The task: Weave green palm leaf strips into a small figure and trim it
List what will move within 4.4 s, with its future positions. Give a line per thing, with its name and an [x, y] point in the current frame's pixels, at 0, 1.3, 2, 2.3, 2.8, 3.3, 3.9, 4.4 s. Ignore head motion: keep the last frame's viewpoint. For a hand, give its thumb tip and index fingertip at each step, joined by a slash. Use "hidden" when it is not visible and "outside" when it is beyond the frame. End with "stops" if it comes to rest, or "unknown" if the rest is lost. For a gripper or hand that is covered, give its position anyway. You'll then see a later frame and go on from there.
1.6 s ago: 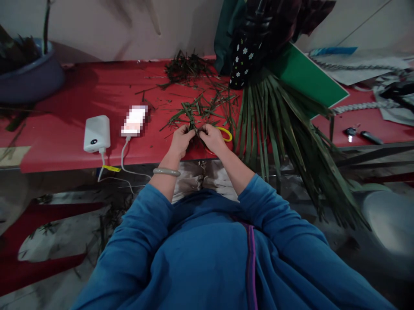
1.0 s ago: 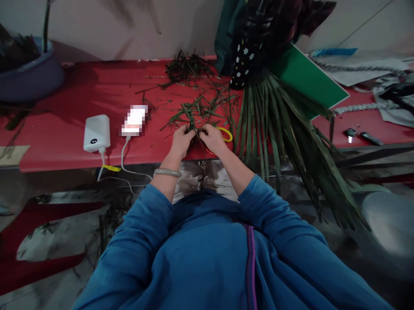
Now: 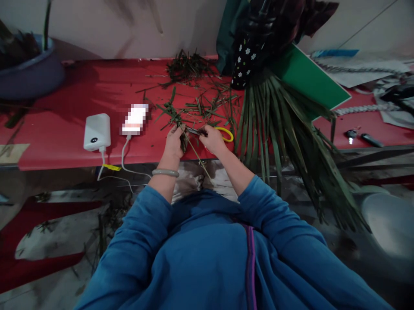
woven green palm leaf figure: [179, 121] [192, 124] [192, 124] [190, 124] [188, 121] [189, 120] [186, 121] [197, 125]
left hand: [186, 124]/[185, 126] [196, 131]/[195, 128] [195, 131]/[194, 129] [193, 132]/[193, 128] [191, 126]/[191, 125] [195, 128]/[194, 126] [190, 124]/[189, 124] [197, 141]/[198, 140]
right hand: [201, 135]/[198, 133] [200, 132]/[200, 134] [201, 131]/[200, 131] [196, 135]/[198, 134] [200, 134]/[199, 134] [198, 131]/[198, 132] [198, 134]/[196, 133] [209, 118]/[206, 113]

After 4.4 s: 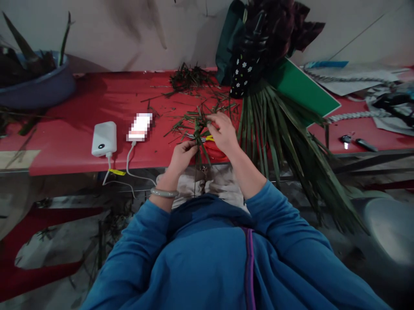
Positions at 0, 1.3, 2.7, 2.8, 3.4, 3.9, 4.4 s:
woven green palm leaf figure: [199, 132] [196, 140] stops
left hand: [198, 147]/[199, 146] [191, 134]/[190, 142] [200, 139]/[198, 142] [200, 139]/[198, 142] [198, 138]/[198, 138] stops
right hand: [210, 125]/[207, 121] [202, 139]/[200, 139] [202, 137]/[199, 136] stops

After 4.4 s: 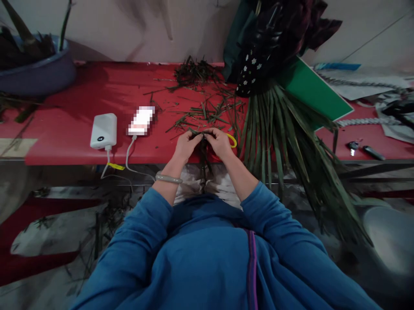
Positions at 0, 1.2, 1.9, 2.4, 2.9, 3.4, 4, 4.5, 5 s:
woven green palm leaf figure: [201, 137] [208, 123] [197, 112] [199, 109] [199, 112] [199, 114] [193, 112] [192, 114] [203, 119]
left hand: [202, 135]/[201, 136] [207, 133]/[208, 129] [196, 111]/[196, 112] [198, 109]/[198, 110] [199, 109]/[198, 110] [199, 111]/[198, 113] [191, 105]/[188, 107] [188, 103]/[185, 104] [202, 120]/[199, 119]
right hand: [205, 135]/[203, 132] [212, 118]/[212, 117] [211, 127]/[209, 127] [201, 137]/[203, 140] [203, 142]/[203, 144] [203, 149]/[202, 150] [203, 150]/[206, 151] [204, 148]/[203, 151] [214, 122]/[212, 117]

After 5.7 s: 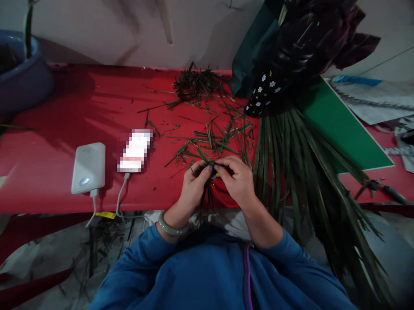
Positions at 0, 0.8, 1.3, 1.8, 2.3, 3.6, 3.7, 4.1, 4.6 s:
woven green palm leaf figure: [212, 166] [213, 167] [179, 155] [194, 159] [196, 163] [205, 172] stops
left hand: [211, 168]/[210, 165] [213, 168]/[211, 166] [172, 146]/[177, 145] [190, 153]/[193, 154] [195, 157]/[195, 160] [203, 173]/[207, 168] [203, 175]/[207, 169] [204, 177]/[206, 171] [205, 178]/[207, 172]
right hand: [217, 166]/[214, 164] [218, 165]/[215, 164] [207, 189]/[202, 189] [204, 193]/[201, 193] [205, 196]/[198, 198] [202, 202]/[199, 203] [202, 201]/[199, 203] [202, 204]/[198, 209] [202, 207]/[198, 207]

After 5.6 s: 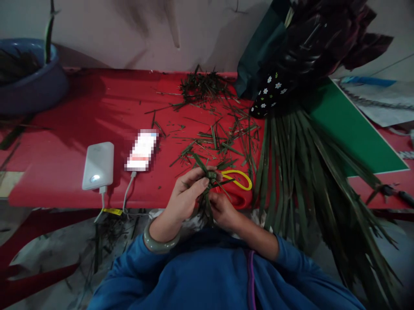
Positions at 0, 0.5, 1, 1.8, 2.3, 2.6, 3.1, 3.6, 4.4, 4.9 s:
woven green palm leaf figure: [210, 177] [195, 163] [210, 163] [207, 162] [208, 165] [208, 164] [208, 166] [207, 166] [207, 163] [200, 163]
left hand: [209, 180]/[213, 169] [193, 166]/[192, 157] [210, 162]/[209, 158] [207, 167]/[201, 153] [211, 168]/[210, 159] [211, 168]/[211, 163] [209, 168]/[207, 163] [207, 167]/[205, 162] [205, 163]/[202, 160] [201, 162]/[196, 156]
right hand: [203, 204]/[202, 208] [204, 195]/[199, 193] [218, 168]/[213, 161] [210, 162]/[207, 159] [212, 162]/[211, 159] [211, 162]/[211, 160] [223, 156]/[214, 152] unknown

